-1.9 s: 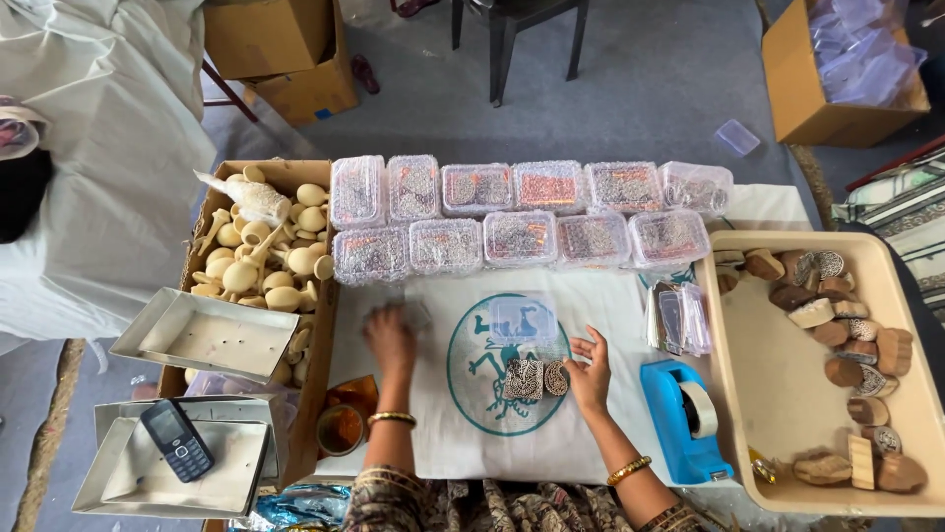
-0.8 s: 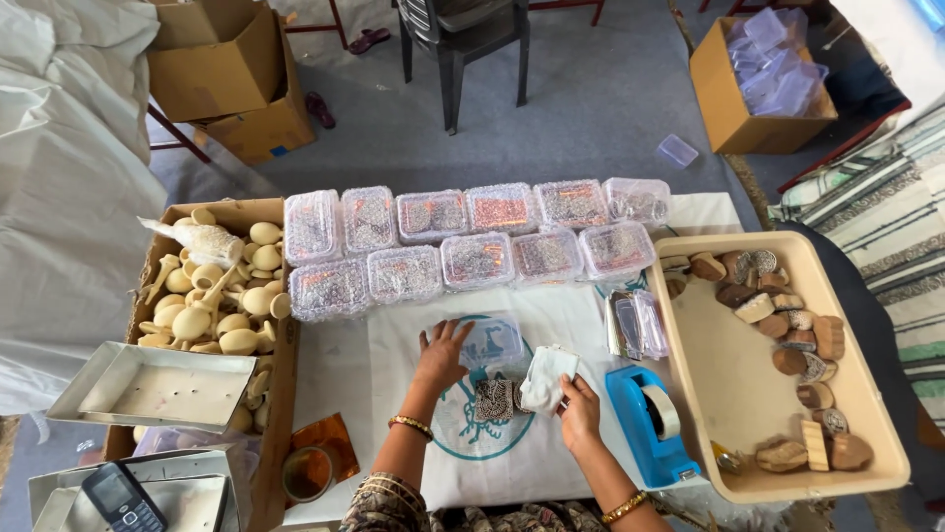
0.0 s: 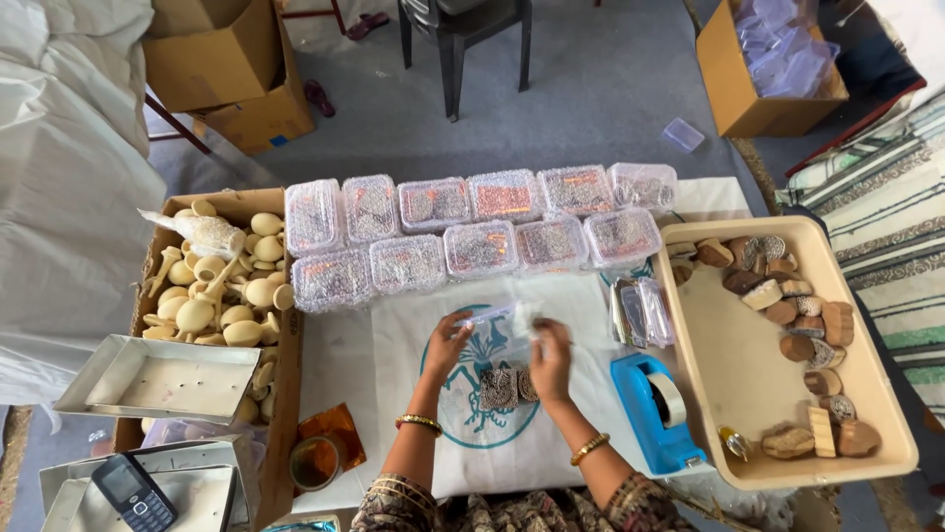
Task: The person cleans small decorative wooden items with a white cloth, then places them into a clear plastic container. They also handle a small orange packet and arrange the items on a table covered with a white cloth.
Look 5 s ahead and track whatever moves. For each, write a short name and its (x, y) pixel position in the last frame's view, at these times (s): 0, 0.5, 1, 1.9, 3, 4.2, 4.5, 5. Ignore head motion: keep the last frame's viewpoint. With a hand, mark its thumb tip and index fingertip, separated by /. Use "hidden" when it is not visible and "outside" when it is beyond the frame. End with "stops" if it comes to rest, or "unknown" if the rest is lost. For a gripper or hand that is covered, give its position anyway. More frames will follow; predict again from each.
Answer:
white wiping cloth: (527, 321) (487, 358) (479, 330) (489, 338) (502, 326) (518, 318) (522, 311) (517, 299)
left hand: (474, 325)/(472, 312) (467, 313)/(458, 320) (482, 345)/(475, 316) (497, 365)/(479, 313) (500, 372)/(481, 317) (497, 370)/(479, 313) (496, 372)/(479, 309) (503, 367)/(480, 304)
right hand: (548, 335)/(549, 326) (497, 351)/(485, 346) (493, 345)/(488, 343) (502, 354)/(491, 338) (514, 335)/(510, 325) (521, 339)/(516, 329) (523, 330)/(521, 318) (526, 308)/(531, 298)

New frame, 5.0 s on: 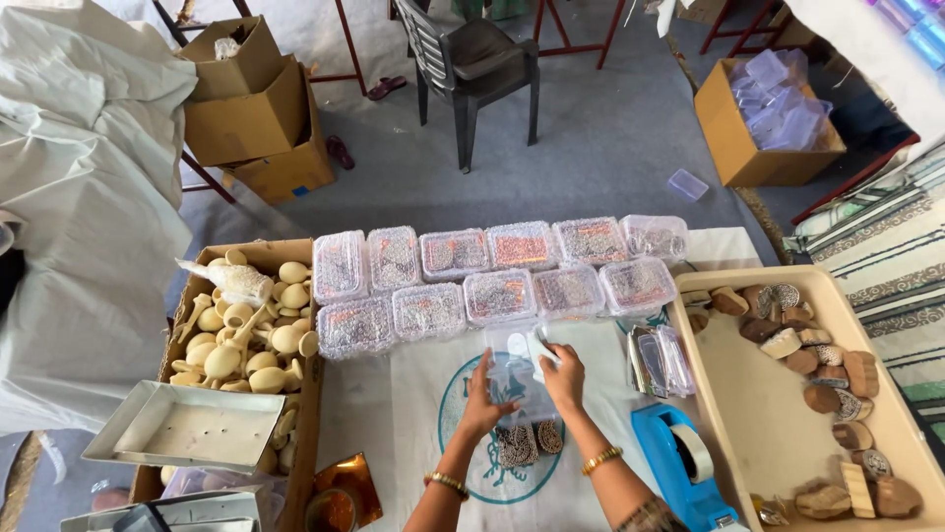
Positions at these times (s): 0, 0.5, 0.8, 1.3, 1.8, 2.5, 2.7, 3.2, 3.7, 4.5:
white wiping cloth: (532, 347) (509, 389) (513, 387) (542, 368) (541, 370) (521, 364) (499, 369) (498, 385) (522, 369) (560, 380)
clear hinged plastic container: (515, 381) (521, 419) (527, 430) (529, 419) (527, 421) (524, 414) (522, 427) (511, 413) (517, 402) (526, 378)
left hand: (519, 417)/(495, 352) (526, 419)/(526, 399) (524, 439)/(526, 401) (515, 433)/(508, 375) (519, 430)/(509, 375) (518, 433)/(506, 373) (520, 431)/(512, 373) (514, 426)/(507, 375) (514, 420)/(497, 364) (511, 380)/(497, 347)
right hand: (541, 357)/(546, 346) (533, 404)/(509, 386) (534, 392)/(512, 381) (555, 381)/(539, 368) (559, 386)/(545, 370) (527, 372)/(518, 362) (519, 380)/(507, 369) (515, 400)/(502, 383) (537, 379)/(523, 365) (571, 387)/(568, 368)

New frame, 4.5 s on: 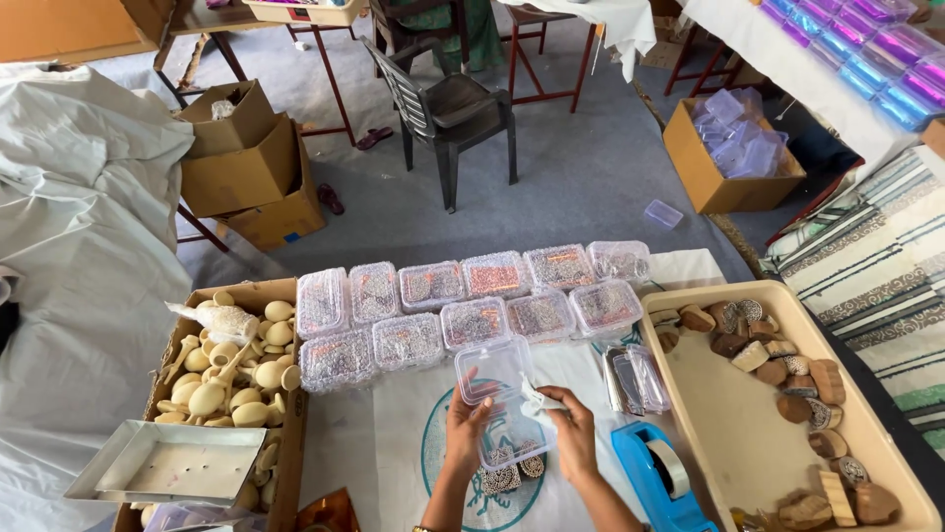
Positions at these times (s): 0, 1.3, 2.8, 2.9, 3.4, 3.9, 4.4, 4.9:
white wiping cloth: (537, 400) (528, 368) (588, 348) (562, 353) (546, 373) (555, 382) (561, 400) (565, 388)
clear hinged plastic container: (503, 400) (496, 383) (513, 422) (519, 429) (514, 411) (534, 395) (526, 365) (524, 392)
left hand: (489, 403)/(474, 371) (491, 418)/(486, 416) (465, 373)/(474, 364) (473, 372)/(481, 364) (469, 379)/(470, 387) (508, 405)/(501, 398) (514, 399)/(495, 392) (502, 393)/(494, 376)
right hand: (548, 408)/(545, 389) (546, 383)/(540, 360) (597, 355)/(589, 347) (575, 362)/(571, 353) (543, 392)/(543, 371) (551, 391)/(548, 378) (555, 402)/(558, 383) (555, 391)/(554, 379)

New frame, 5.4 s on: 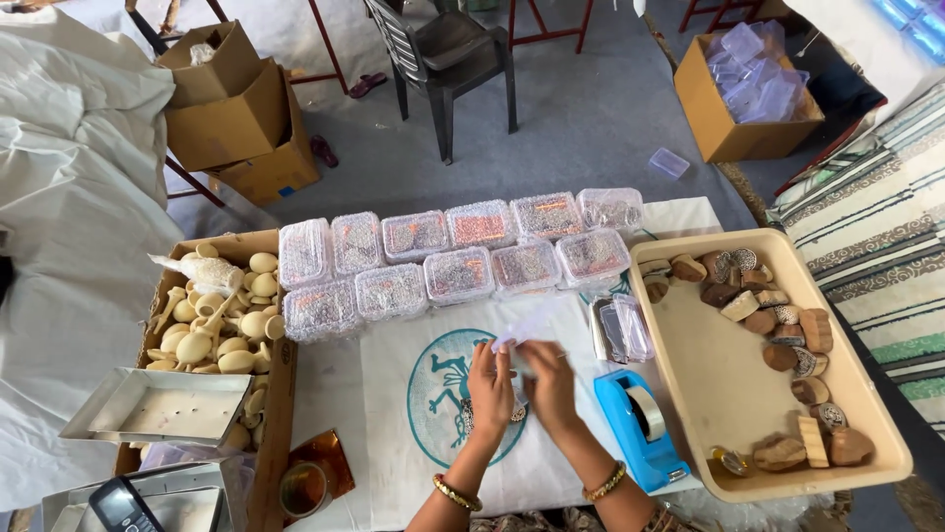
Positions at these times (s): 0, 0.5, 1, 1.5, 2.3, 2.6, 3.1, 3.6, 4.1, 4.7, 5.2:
white wiping cloth: (521, 359) (519, 353) (520, 361) (496, 387) (487, 388) (495, 394) (504, 390) (512, 386) (518, 379) (558, 349) (559, 353)
clear hinged plastic container: (517, 332) (505, 334) (494, 331) (496, 331) (487, 338) (499, 346) (515, 335) (504, 338) (465, 340) (467, 343) (475, 347)
left hand: (502, 344)/(510, 342) (479, 345)/(495, 346) (472, 349)/(489, 347) (469, 346)/(489, 351) (462, 357)/(478, 360) (467, 361)/(483, 363) (487, 357)/(503, 361) (477, 351)/(491, 358) (441, 345)/(459, 345) (441, 334)/(449, 334) (462, 354)/(436, 331)
right hand: (525, 369)/(519, 349) (531, 365)/(518, 351) (515, 374)/(514, 355) (502, 408)/(486, 396) (493, 405)/(483, 396) (490, 403)/(477, 383) (503, 390)/(497, 373) (513, 392)/(513, 393) (528, 388)/(522, 372) (556, 348)/(564, 326) (516, 368)/(520, 338)

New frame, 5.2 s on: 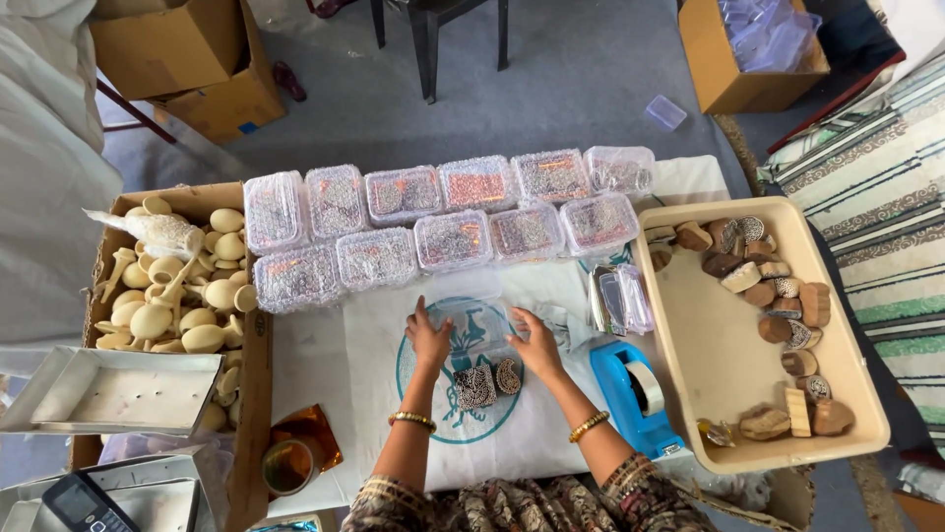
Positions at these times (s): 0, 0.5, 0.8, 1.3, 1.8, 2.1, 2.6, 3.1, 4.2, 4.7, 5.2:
orange foil sheet: (307, 433) (307, 433) (307, 433) (307, 433) (307, 433) (307, 433) (307, 433) (307, 433) (298, 411) (327, 394) (397, 386)
left hand: (449, 322)/(421, 298) (452, 396)/(442, 369) (437, 396)/(429, 372) (447, 411)/(443, 386) (460, 414)/(458, 391) (458, 415)/(458, 399) (327, 469)/(317, 458) (326, 454)/(285, 426) (314, 443)/(289, 411) (314, 440)/(291, 411) (381, 393)/(382, 384)
right hand: (507, 338)/(512, 306) (519, 381)/(517, 358) (540, 356)/(540, 339) (549, 340)/(556, 315) (534, 361)/(543, 327) (543, 341)/(540, 323) (408, 402)/(399, 395) (328, 400)/(310, 381) (312, 401)/(307, 396) (338, 383)/(343, 376) (404, 379)/(406, 376)

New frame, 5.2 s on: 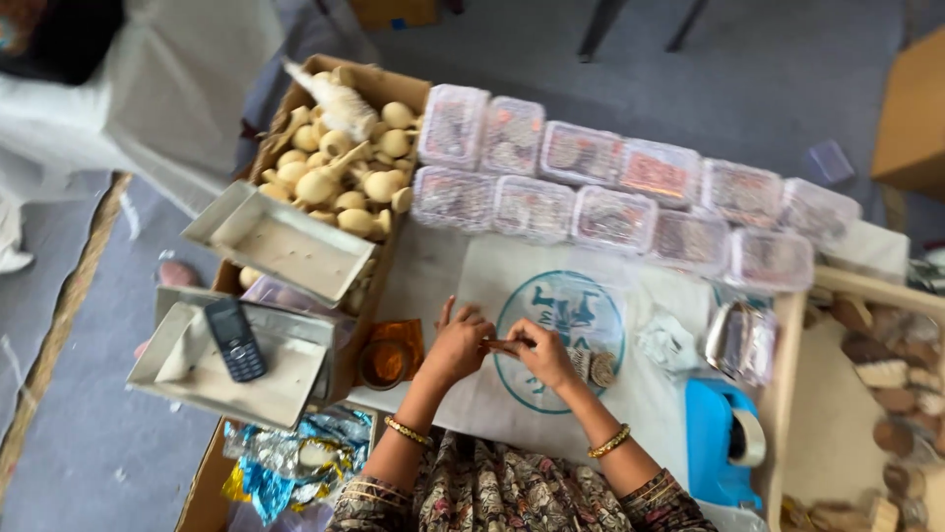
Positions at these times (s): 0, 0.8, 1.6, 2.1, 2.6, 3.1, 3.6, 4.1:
orange foil sheet: (502, 346) (565, 358) (584, 344) (586, 352) (597, 327) (612, 308) (588, 328) (595, 300)
left hand: (487, 346)/(492, 338) (539, 354)/(528, 331) (554, 359)/(563, 351) (563, 363)/(567, 348) (573, 316)/(570, 315) (590, 295)/(592, 293) (567, 326)/(578, 317) (571, 309)/(576, 303)
right hand: (509, 342)/(512, 340) (578, 362)/(604, 345) (597, 367)/(599, 353) (600, 369)/(606, 360) (614, 328)/(618, 325) (634, 308)/(638, 306) (609, 332)/(602, 326) (609, 328)/(609, 311)

